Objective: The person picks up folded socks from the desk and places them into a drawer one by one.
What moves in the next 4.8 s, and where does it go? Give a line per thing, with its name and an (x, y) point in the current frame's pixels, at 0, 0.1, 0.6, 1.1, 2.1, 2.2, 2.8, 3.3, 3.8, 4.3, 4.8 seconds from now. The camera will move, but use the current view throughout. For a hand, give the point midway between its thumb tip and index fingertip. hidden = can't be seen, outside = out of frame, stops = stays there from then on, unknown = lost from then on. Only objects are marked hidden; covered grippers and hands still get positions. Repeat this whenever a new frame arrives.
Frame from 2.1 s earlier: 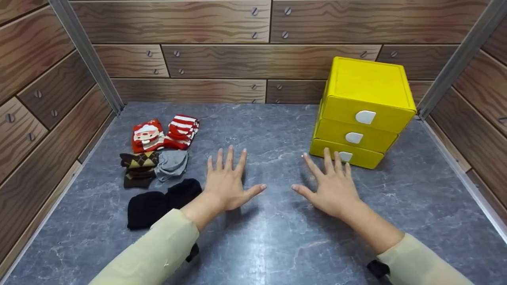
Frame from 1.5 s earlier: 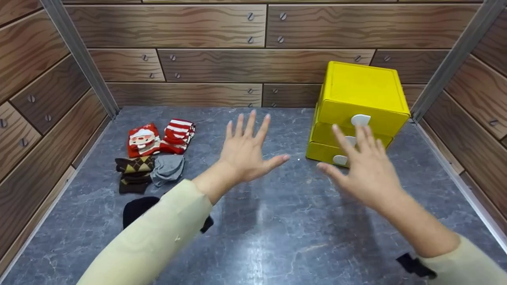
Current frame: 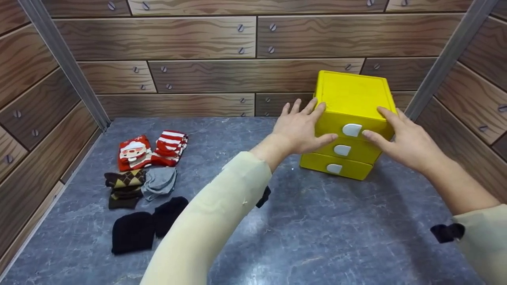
yellow three-drawer cabinet: (348, 120) (347, 120) (342, 120) (320, 118) (273, 115) stops
yellow drawer with white handle: (353, 129) (353, 130) (347, 129) (324, 128) (276, 125) stops

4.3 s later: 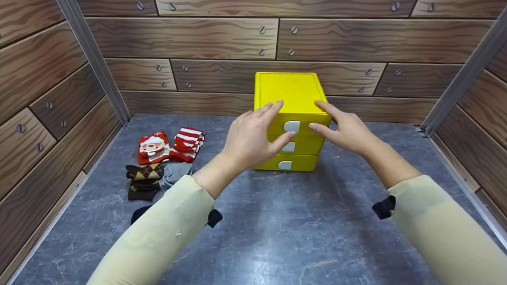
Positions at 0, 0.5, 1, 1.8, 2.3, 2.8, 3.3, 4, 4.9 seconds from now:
yellow drawer with white handle: (292, 126) (292, 126) (292, 126) (292, 125) (292, 127) (294, 132) (295, 139) (297, 145) (299, 153)
left hand: (294, 122) (297, 131) (299, 130) (299, 130) (299, 131) (299, 139) (300, 148) (301, 156) (304, 171)

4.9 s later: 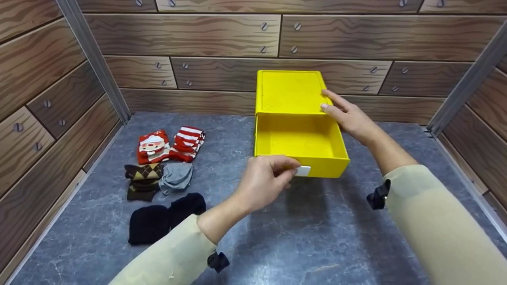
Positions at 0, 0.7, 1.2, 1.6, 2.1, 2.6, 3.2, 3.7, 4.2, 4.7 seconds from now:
folded black sock: (149, 225) (149, 225) (149, 225) (149, 225) (149, 225) (149, 225) (147, 226) (148, 223) (148, 223) (142, 216)
left hand: (306, 173) (307, 177) (297, 179) (237, 171) (175, 187) (164, 212) (162, 217) (164, 217) (163, 217) (156, 206)

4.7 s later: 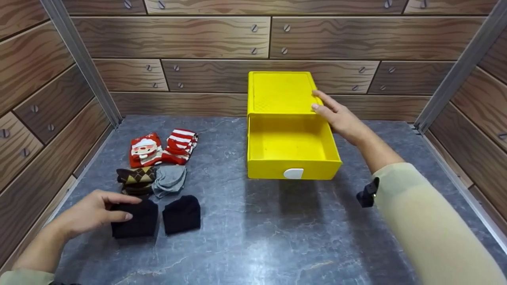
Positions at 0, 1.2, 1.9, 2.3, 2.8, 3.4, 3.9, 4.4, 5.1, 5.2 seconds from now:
folded black sock: (135, 219) (190, 157) (245, 130) (273, 126) (298, 134) (309, 144) (309, 148) (309, 150) stops
left hand: (149, 209) (198, 150) (251, 125) (279, 121) (304, 127) (315, 139) (318, 145) (319, 151) (314, 154) (314, 154)

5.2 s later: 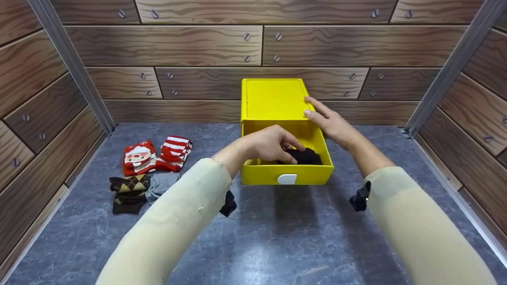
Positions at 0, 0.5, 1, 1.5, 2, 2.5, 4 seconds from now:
left hand: (307, 159) (300, 142) (260, 123) (214, 141) (191, 167) (180, 193) (181, 220)

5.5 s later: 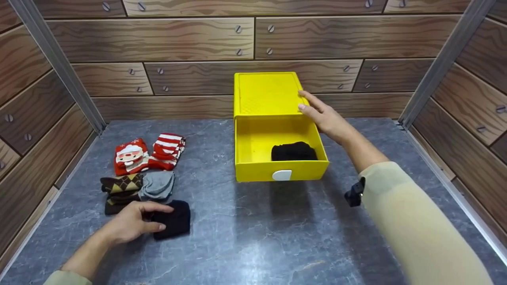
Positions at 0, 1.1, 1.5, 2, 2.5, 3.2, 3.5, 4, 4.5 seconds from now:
folded black sock: (172, 220) (180, 220) (188, 208) (193, 187) (206, 151) (246, 133) (256, 135) (259, 140) (258, 141)
left hand: (181, 219) (188, 218) (195, 207) (198, 187) (210, 153) (248, 136) (259, 137) (262, 142) (262, 145)

